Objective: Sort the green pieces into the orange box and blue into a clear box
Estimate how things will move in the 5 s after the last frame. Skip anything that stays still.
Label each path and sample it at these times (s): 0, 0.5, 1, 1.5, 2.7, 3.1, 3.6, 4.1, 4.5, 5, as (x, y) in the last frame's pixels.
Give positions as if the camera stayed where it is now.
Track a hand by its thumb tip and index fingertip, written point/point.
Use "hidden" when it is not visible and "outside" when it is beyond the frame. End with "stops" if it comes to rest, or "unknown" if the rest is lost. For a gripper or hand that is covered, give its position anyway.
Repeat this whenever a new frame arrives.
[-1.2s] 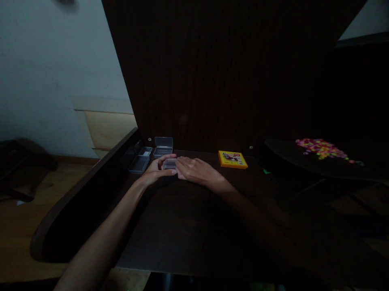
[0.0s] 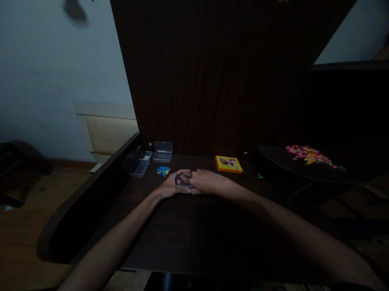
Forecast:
clear plastic hinged box: (184, 183) (185, 184) (191, 176) (175, 162) (160, 163) stops
left hand: (190, 193)/(190, 173) (191, 195)/(192, 175) (188, 184)/(188, 163) (171, 174)/(173, 158) (155, 170)/(162, 156) (157, 170)/(164, 156) (155, 169)/(162, 156) (154, 170)/(162, 157) stops
right hand: (189, 189)/(184, 181) (188, 188)/(182, 185) (193, 167)/(184, 160) (184, 145)/(183, 144) (163, 174)/(163, 159) (163, 175)/(164, 158) (162, 172)/(162, 156) (161, 173)/(161, 161) (161, 173)/(161, 163) (160, 173)/(159, 165)

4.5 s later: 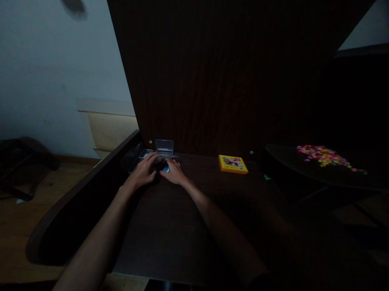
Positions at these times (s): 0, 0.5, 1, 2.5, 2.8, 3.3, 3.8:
clear plastic hinged box: (160, 162) (160, 162) (161, 161) (161, 159) (161, 154) (181, 149) (183, 154)
left hand: (154, 170)/(162, 157) (155, 170)/(163, 157) (155, 170)/(163, 157) (154, 169)/(162, 155) (157, 162)/(157, 149) (162, 165)/(158, 157) (171, 170)/(162, 162)
right hand: (161, 172)/(161, 162) (160, 172)/(160, 164) (160, 173)/(160, 163) (160, 173)/(160, 164) (163, 164)/(161, 158) (188, 158)/(185, 160) (187, 162)/(188, 163)

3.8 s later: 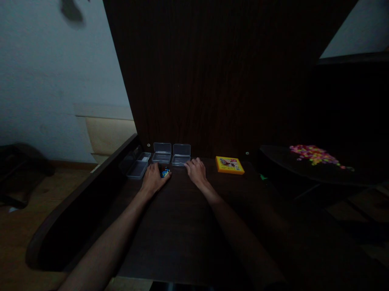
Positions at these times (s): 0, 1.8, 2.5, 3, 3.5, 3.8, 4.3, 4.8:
orange hinged box: (230, 165) (230, 165) (229, 165) (228, 169) (226, 172) (220, 179) (215, 185) (215, 186)
right hand: (185, 165)/(186, 166) (228, 174)/(227, 166) (229, 174)/(231, 165) (231, 177)/(232, 164) (229, 181)/(234, 165) (225, 191)/(226, 172) (222, 198)/(221, 174) (226, 181)/(222, 176)

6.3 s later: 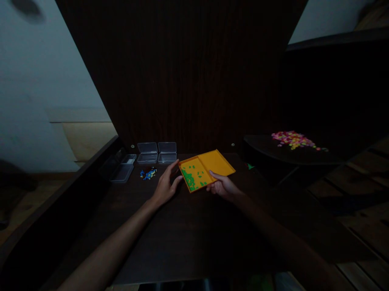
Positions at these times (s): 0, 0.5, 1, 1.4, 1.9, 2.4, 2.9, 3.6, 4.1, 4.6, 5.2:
orange hinged box: (205, 170) (206, 168) (205, 167) (195, 162) (180, 161) (176, 159) (177, 159) (159, 162) (158, 164) (158, 165) (155, 169)
bunch of small green pieces: (191, 179) (187, 177) (186, 176) (175, 170) (161, 169) (157, 164) (157, 164) (142, 166) (142, 168) (144, 173) (138, 177)
left hand: (181, 176)/(179, 161) (191, 193)/(176, 159) (187, 188)/(175, 159) (159, 175)/(158, 163) (157, 172)/(159, 166) (157, 174)/(157, 164) (156, 173)/(159, 173) (140, 161)/(149, 164) (139, 160)/(149, 164) (139, 160)/(148, 162) (134, 161)/(143, 162)
right hand: (208, 172)/(205, 176) (203, 176)/(200, 178) (199, 175)/(196, 176) (190, 169)/(187, 170) (175, 167)/(175, 171) (171, 164)/(169, 173) (171, 165)/(170, 173) (156, 169)/(155, 180) (154, 169)/(153, 178) (156, 171)/(155, 179) (153, 175)/(152, 171)

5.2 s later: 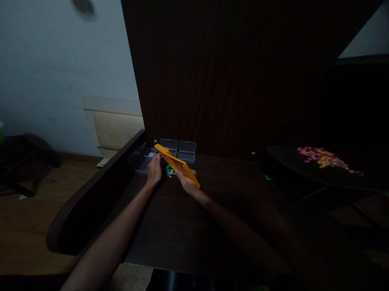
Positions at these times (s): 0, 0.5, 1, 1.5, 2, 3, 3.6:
orange hinged box: (177, 165) (176, 164) (176, 164) (177, 164) (179, 163) (180, 162) (187, 160)
left hand: (159, 155)/(165, 157) (145, 153)/(151, 151) (146, 168)/(152, 168) (154, 168)/(161, 168) (163, 172)/(170, 165) (162, 173)/(170, 164) (156, 163)/(160, 161)
right hand: (176, 171)/(173, 167) (176, 170)/(173, 165) (175, 170)/(172, 172) (176, 170)/(173, 175) (177, 169)/(174, 176) (178, 168)/(176, 177) (186, 164)/(182, 174)

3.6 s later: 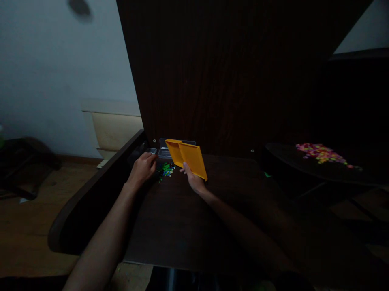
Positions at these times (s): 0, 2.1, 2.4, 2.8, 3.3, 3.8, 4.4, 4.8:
orange hinged box: (186, 158) (214, 159) (213, 157) (211, 155) stops
left hand: (155, 162)/(160, 160) (176, 168)/(177, 164) (176, 168)/(177, 164) (176, 168)/(177, 165) (176, 170)/(177, 167) (176, 169)/(177, 166) (177, 170)/(177, 162) (193, 184)/(196, 177)
right hand: (185, 162)/(181, 173) (217, 159)/(219, 160) (215, 156)/(216, 155) (213, 154)/(216, 155) unknown

